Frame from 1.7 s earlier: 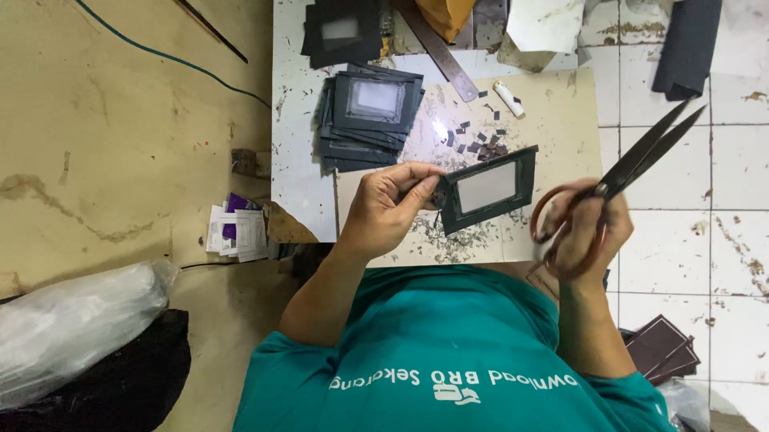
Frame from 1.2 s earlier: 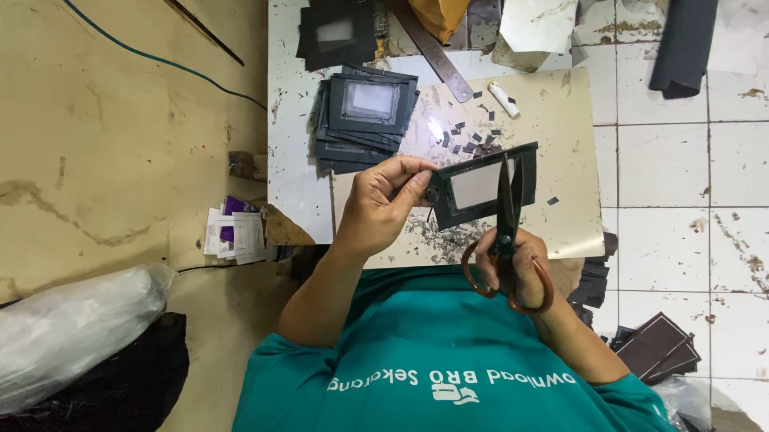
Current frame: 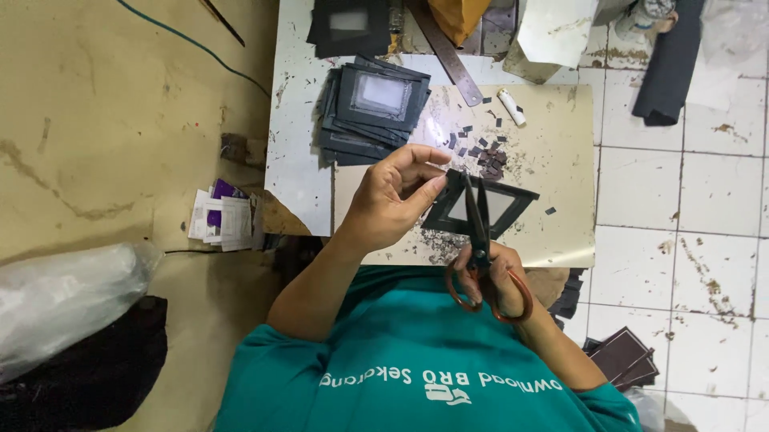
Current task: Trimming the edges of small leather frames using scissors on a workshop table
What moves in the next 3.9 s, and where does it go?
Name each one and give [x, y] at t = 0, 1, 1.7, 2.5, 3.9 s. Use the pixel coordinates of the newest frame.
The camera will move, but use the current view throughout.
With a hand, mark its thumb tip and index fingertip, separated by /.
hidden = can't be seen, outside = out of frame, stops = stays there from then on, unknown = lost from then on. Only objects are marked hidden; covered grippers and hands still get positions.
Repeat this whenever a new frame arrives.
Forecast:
large scissors with reddish-brown handles: [481, 254] [532, 210] [480, 240] [484, 242] [525, 217]
black leather frame with clear window: [478, 206] [445, 215] [432, 234] [433, 236] [467, 234]
left hand: [441, 179]/[448, 158] [437, 182]/[440, 174] [435, 202]/[449, 180] [437, 205]/[450, 188] [436, 223]/[440, 217]
right hand: [504, 257]/[455, 264] [513, 209]/[501, 213] [458, 245]/[461, 240] [466, 242]/[465, 247] [499, 221]/[499, 223]

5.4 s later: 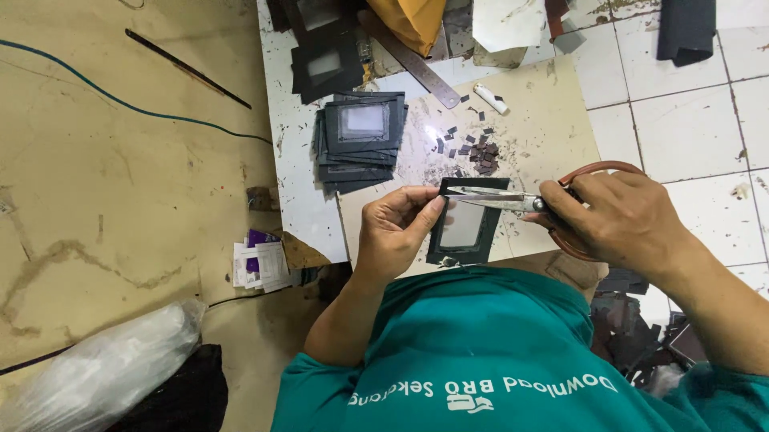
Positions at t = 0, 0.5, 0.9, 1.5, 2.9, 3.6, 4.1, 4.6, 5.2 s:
large scissors with reddish-brown handles: [537, 204] [532, 205] [533, 209] [479, 190] [485, 241] [484, 240] [488, 221] [516, 167] [508, 163]
black leather frame with clear window: [464, 222] [467, 225] [464, 225] [473, 215] [424, 248] [422, 251] [425, 232] [437, 169] [435, 169]
left hand: [440, 205]/[443, 194] [445, 212]/[448, 202] [446, 210]/[450, 206] [448, 196]/[450, 188] [434, 211]/[446, 170] [430, 221]/[447, 179] [430, 205]/[443, 172] [429, 148]/[430, 135] [425, 149]/[426, 132]
right hand: [530, 215]/[544, 189] [525, 215]/[540, 188] [552, 198]/[553, 200] [483, 211]/[479, 185] [466, 254]/[460, 255] [470, 242]/[470, 248] [479, 230]/[476, 234] [503, 161]/[491, 177] [497, 160]/[487, 173]

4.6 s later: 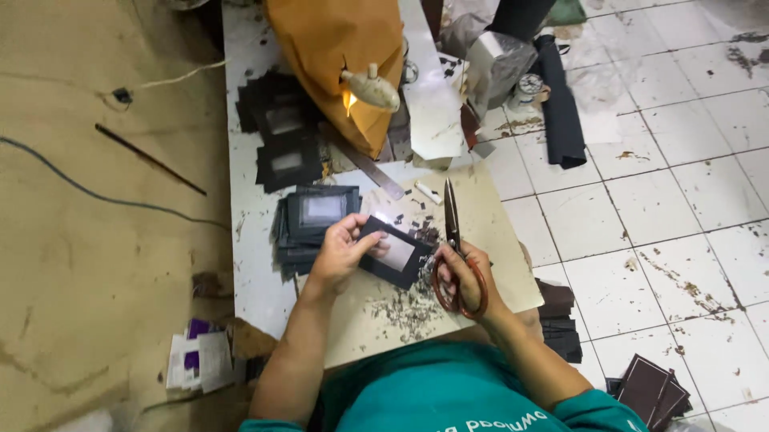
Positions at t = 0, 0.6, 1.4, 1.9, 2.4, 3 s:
black leather frame with clear window: [392, 252] [390, 252] [390, 251] [359, 221] [292, 163] [292, 163]
left hand: [382, 234]/[383, 223] [379, 234]/[379, 221] [376, 230]/[378, 229] [333, 210]/[331, 201] [291, 166]/[260, 151] [385, 224]/[379, 205]
right hand: [445, 244]/[437, 258] [440, 243]/[433, 254] [439, 243]/[434, 252] [440, 245]/[436, 253] [443, 246]/[438, 253] [440, 263]/[450, 237]

